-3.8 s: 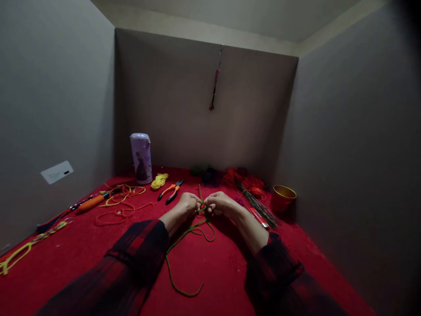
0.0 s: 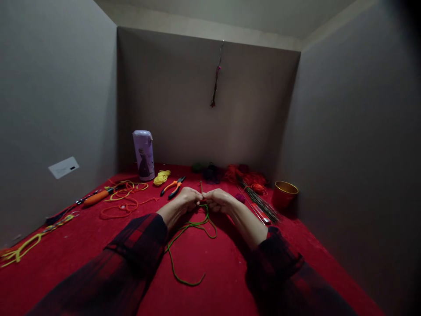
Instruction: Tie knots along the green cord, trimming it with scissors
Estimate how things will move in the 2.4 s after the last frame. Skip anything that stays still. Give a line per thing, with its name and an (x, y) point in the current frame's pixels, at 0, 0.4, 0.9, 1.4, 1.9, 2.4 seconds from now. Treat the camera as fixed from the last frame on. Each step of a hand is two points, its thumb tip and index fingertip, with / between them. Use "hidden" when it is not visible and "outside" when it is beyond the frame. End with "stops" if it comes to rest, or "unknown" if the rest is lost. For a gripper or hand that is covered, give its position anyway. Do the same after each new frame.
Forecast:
right hand: (201, 197)/(206, 199) (201, 198)/(207, 201) (204, 199)/(209, 199) (204, 201)/(209, 202) (205, 197)/(209, 200) (206, 189)/(210, 197)

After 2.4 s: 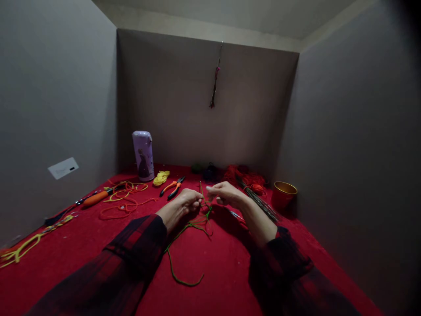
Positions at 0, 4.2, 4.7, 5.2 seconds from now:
green cord: (199, 223) (191, 230) (192, 222) (194, 225)
left hand: (205, 195)/(201, 198) (198, 197)/(194, 200) (198, 199)/(196, 203) (195, 202)/(195, 204)
right hand: (205, 190)/(209, 198) (217, 270)/(224, 289) (197, 197)/(195, 203) (196, 199)/(201, 204)

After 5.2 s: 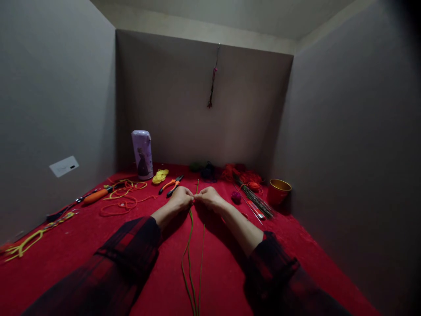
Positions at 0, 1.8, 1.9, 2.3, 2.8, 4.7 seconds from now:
green cord: (192, 221) (195, 233) (197, 230) (197, 225) (197, 226) (207, 243)
right hand: (195, 196)/(199, 201) (197, 219)/(201, 221) (199, 218)/(204, 218) (197, 192)/(195, 201) (196, 197)/(199, 202) (192, 203)/(200, 212)

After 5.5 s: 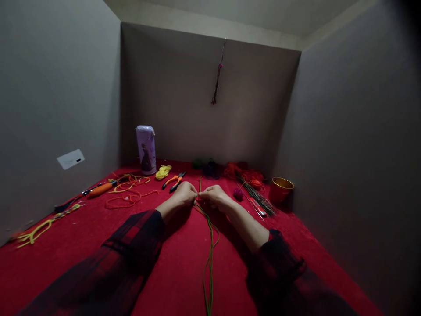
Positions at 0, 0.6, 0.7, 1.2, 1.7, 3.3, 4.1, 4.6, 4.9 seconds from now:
green cord: (210, 224) (210, 223) (209, 223) (207, 223) (209, 234) (209, 225) (202, 225) (207, 240) (205, 231)
left hand: (197, 195)/(197, 199) (200, 188)/(196, 194) (196, 186)/(196, 191) (202, 194)/(198, 197) (204, 191)/(199, 193) (197, 190)/(194, 193) (199, 196)/(198, 199) (202, 192)/(197, 193) (198, 192)/(196, 193)
right hand: (198, 194)/(203, 197) (200, 195)/(204, 195) (199, 194)/(203, 195) (202, 194)/(208, 196) (199, 192)/(205, 201) (202, 195)/(209, 197) (202, 196)/(207, 199) (201, 216)/(205, 221) unknown

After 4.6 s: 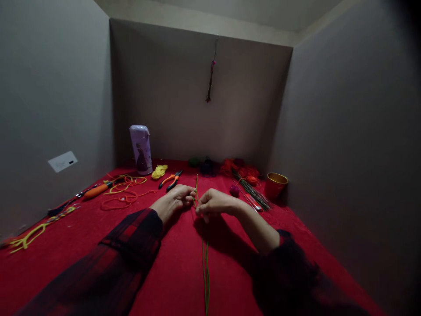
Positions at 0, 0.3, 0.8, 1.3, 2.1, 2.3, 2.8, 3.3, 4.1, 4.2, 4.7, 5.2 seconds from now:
green cord: (204, 237) (201, 227) (199, 229) (207, 226) (207, 226) (207, 226) (206, 227) (196, 230) stops
left hand: (199, 190)/(193, 191) (195, 190)/(192, 191) (198, 189)/(194, 194) (195, 193)/(195, 197) (196, 189)/(192, 194) (196, 193)/(195, 193) (197, 192)/(195, 197) (199, 186)/(192, 192) (199, 190)/(199, 194) (199, 190)/(200, 195) (194, 193)/(194, 196) (196, 194)/(191, 200)
right hand: (197, 213)/(201, 218) outside (199, 186)/(199, 188) (195, 190)/(200, 195) (196, 193)/(200, 196) (197, 193)/(202, 195) (199, 193)/(204, 195) (195, 211)/(201, 216) (200, 196)/(195, 194) (202, 198)/(197, 194) (195, 194)/(201, 196) (201, 196)/(205, 195)

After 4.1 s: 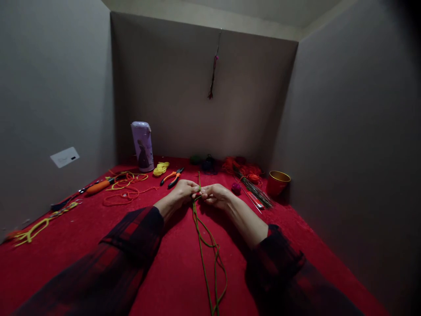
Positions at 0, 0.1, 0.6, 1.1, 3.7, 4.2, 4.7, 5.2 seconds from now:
green cord: (199, 224) (199, 224) (199, 225) (199, 224) (207, 225) (207, 224) (206, 224) (204, 223)
left hand: (200, 187)/(201, 192) (201, 187)/(201, 192) (195, 190)/(195, 193) (198, 191)/(192, 197) (198, 193)/(199, 195) (196, 197)/(199, 199) (192, 183)/(193, 184) (199, 193)/(195, 198)
right hand: (201, 194)/(197, 192) (203, 195)/(199, 191) (196, 191)/(202, 193) stops

